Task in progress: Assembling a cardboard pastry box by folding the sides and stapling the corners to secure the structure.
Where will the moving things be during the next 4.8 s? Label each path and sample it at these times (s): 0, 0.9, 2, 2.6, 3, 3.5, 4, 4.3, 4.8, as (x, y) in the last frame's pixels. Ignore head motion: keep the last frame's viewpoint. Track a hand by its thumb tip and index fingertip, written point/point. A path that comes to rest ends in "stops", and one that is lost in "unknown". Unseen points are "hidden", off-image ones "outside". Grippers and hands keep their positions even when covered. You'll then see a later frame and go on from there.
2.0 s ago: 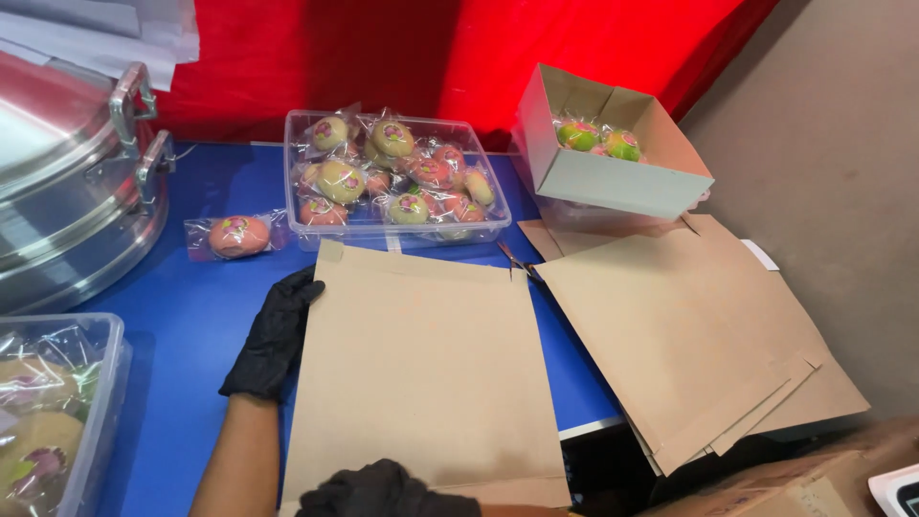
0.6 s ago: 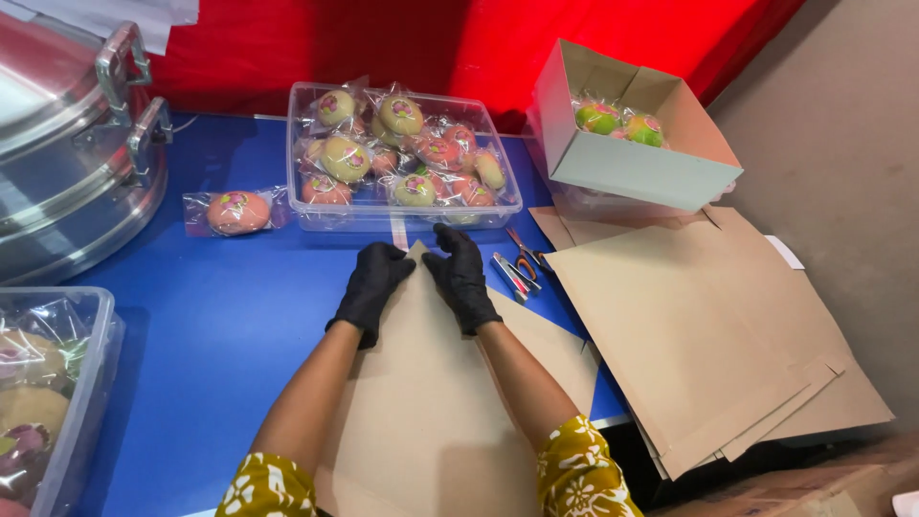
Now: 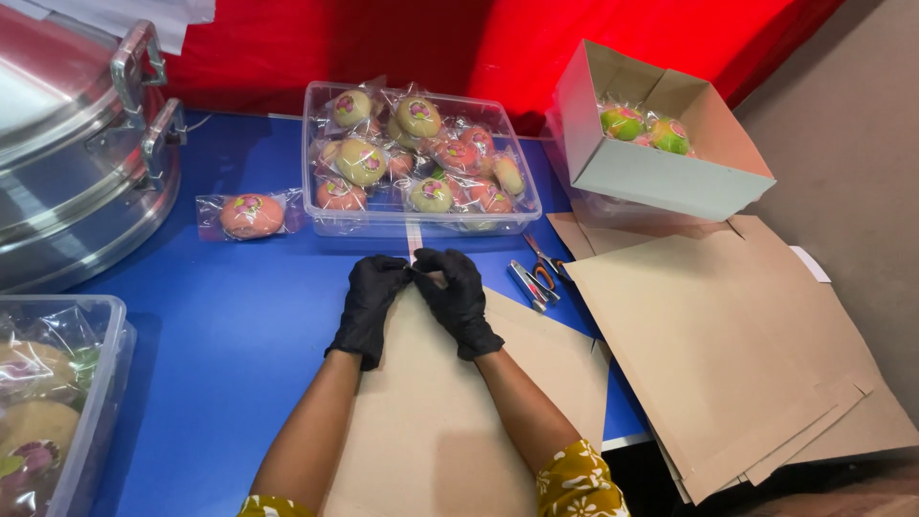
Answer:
brown cardboard box blank with white-backed flaps: (442, 416) (460, 412) (467, 386) (462, 385) (465, 392) (471, 401) (461, 415) stops
left hand: (414, 273)/(406, 263) (391, 306)/(388, 282) (291, 364)/(289, 357) (314, 358)/(312, 340) (332, 364)/(320, 333) (361, 406)/(356, 332) (412, 336)/(400, 293) (418, 342)/(397, 293) (413, 343)/(380, 287)
right hand: (411, 273)/(417, 253) (426, 273)/(436, 229) (442, 256)/(454, 224) (443, 254)/(452, 224) (440, 261)/(436, 234) (413, 271)/(401, 261) (403, 247)/(381, 239) (441, 267)/(432, 248) (433, 297)/(431, 289)

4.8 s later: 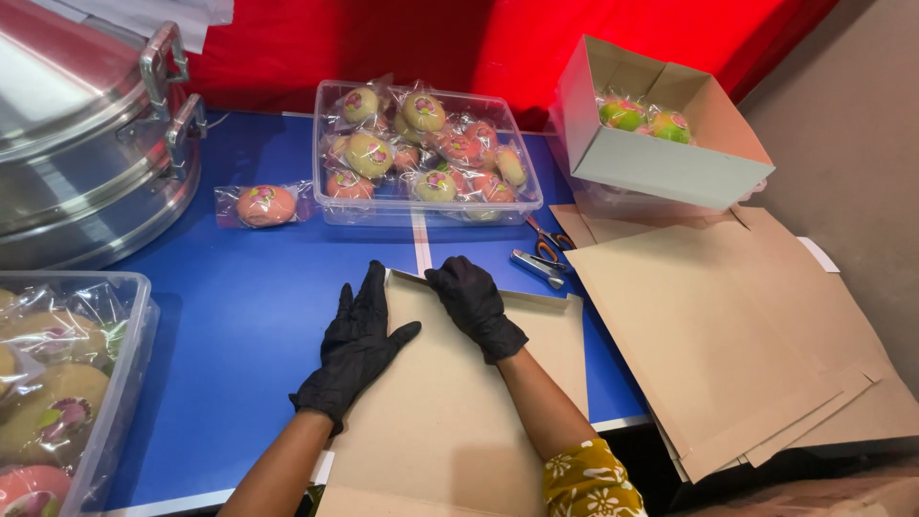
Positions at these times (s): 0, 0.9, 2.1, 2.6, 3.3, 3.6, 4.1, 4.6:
brown cardboard box blank with white-backed flaps: (462, 395) (442, 405) (405, 384) (410, 380) (403, 374) (401, 370) (390, 368) (394, 365)
left hand: (413, 325)/(382, 272) (390, 334)/(370, 290) (362, 310)/(355, 275) (355, 313)/(354, 274) (344, 312)/(332, 265) (345, 310)/(332, 264) (353, 306)/(330, 263) (366, 317)/(339, 270)
right hand: (433, 283)/(431, 275) (413, 327)/(407, 287) (372, 324)/(386, 271) (361, 322)/(377, 272) (486, 254)/(471, 225) (484, 271)/(474, 254) (433, 278)/(463, 251) (404, 275)/(420, 241)

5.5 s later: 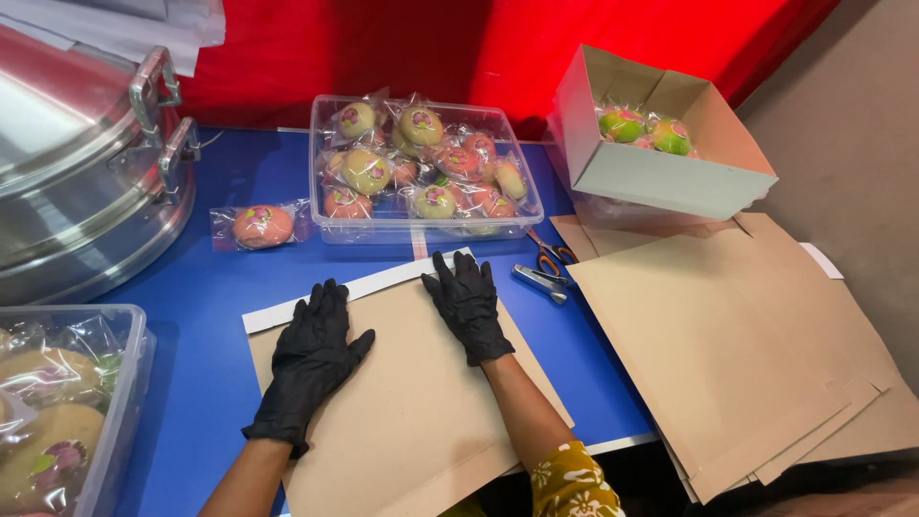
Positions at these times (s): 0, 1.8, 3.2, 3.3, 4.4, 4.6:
brown cardboard box blank with white-backed flaps: (402, 381) (454, 410) (429, 402) (428, 400) (404, 391) (402, 390)
left hand: (372, 333)/(344, 290) (419, 351)/(428, 311) (352, 286)/(348, 271) (350, 288)/(348, 272) (298, 291)/(286, 277) (300, 289)/(287, 275)
right hand: (425, 280)/(436, 254) (435, 282)/(435, 276) (379, 289)/(378, 270) (378, 289)/(377, 272) (473, 271)/(491, 250) (474, 269)/(492, 249)

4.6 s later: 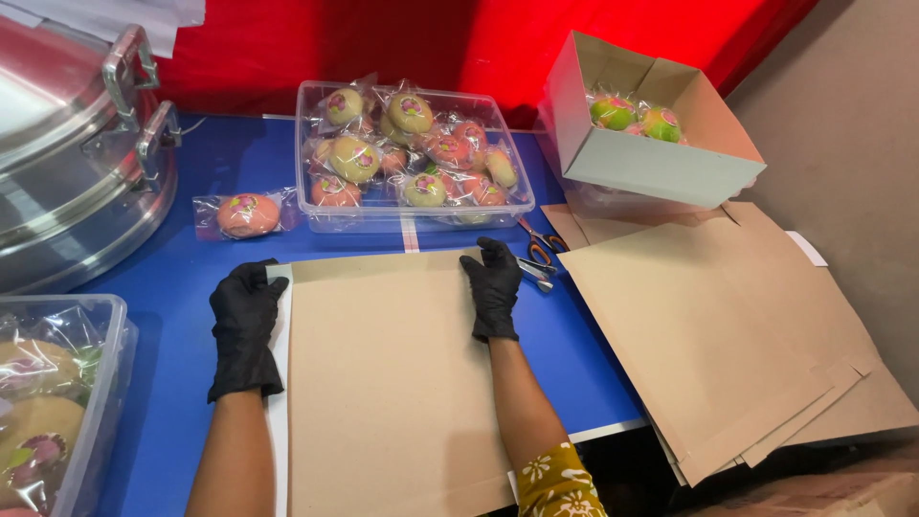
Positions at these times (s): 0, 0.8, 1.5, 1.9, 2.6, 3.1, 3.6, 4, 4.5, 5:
brown cardboard box blank with white-backed flaps: (388, 381) (388, 377) (392, 386) (394, 393) (397, 396) (412, 409) stops
left hand: (282, 280)/(269, 266) (282, 278)/(270, 264) (286, 283)/(289, 269) (301, 303)/(301, 286) (282, 325)/(315, 303) (353, 325)/(341, 281) (391, 333)/(374, 288) (393, 339)/(376, 291) (367, 350)/(335, 294) (373, 358)/(357, 303)
right hand: (461, 258)/(479, 238) (449, 263)/(448, 243) (450, 274)/(450, 264) (452, 277)/(449, 269) (438, 290)/(424, 280) (438, 311)/(426, 288) (406, 317)/(399, 282) (388, 328)/(392, 289) (386, 331)/(392, 288) (354, 341)/(360, 294)

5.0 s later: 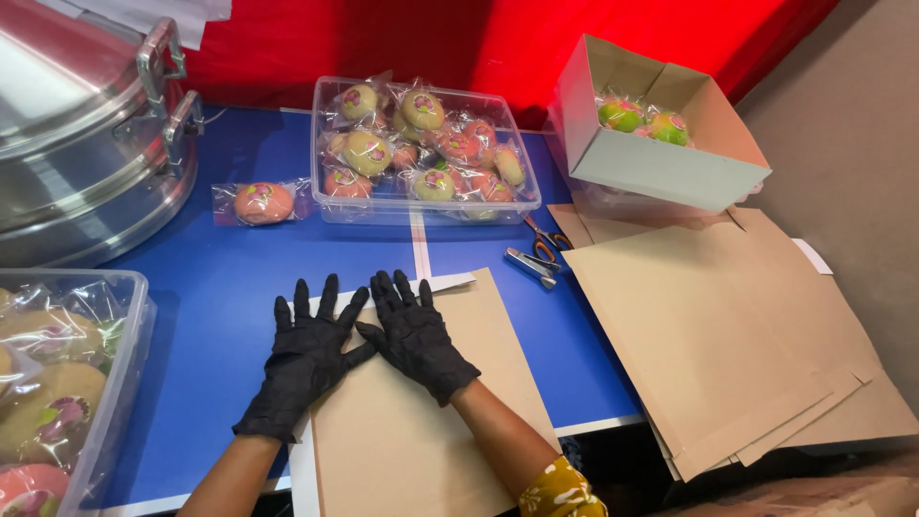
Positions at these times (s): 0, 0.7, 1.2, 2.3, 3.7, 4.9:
brown cardboard box blank with white-backed flaps: (416, 399) (412, 393) (419, 388) (399, 382) (413, 394) (412, 398)
left hand: (381, 345)/(367, 292) (390, 344)/(382, 292) (381, 343)/(352, 279) (325, 363)/(305, 312) (387, 317)/(378, 277) (348, 310)/(349, 282)
right hand: (363, 328)/(371, 283) (396, 315)/(413, 273) (360, 327)/(370, 281) (342, 319)/(321, 295) (367, 284)/(369, 264) (373, 289)/(361, 274)

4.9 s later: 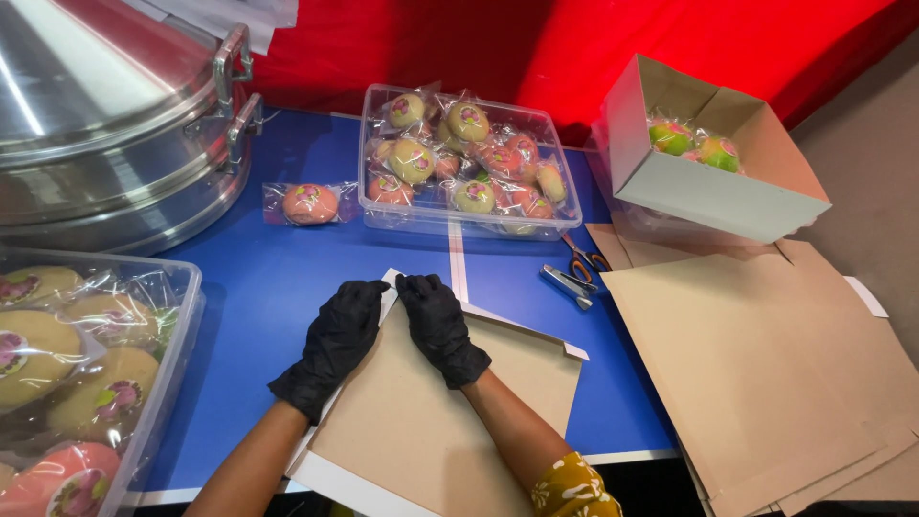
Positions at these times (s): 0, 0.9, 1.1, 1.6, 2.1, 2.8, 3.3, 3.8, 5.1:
brown cardboard box blank with white-backed flaps: (438, 409) (434, 408) (429, 406) (432, 407) (435, 386) (442, 381) (442, 383) (448, 382) (407, 407)
left hand: (381, 316)/(383, 288) (358, 321)/(372, 290) (365, 324)/(377, 290) (397, 326)/(394, 297) (367, 314)/(373, 285) (410, 321)/(411, 284) (415, 317)/(419, 283) (417, 320)/(422, 287) (401, 276)/(400, 263)
right hand: (408, 297)/(397, 282) (540, 343)/(536, 329) (516, 368)/(527, 334) (502, 365)/(518, 331) (488, 317)/(488, 284) (445, 305)/(464, 275) (463, 298)/(485, 263) (475, 296)/(486, 258) (429, 265)/(419, 246)

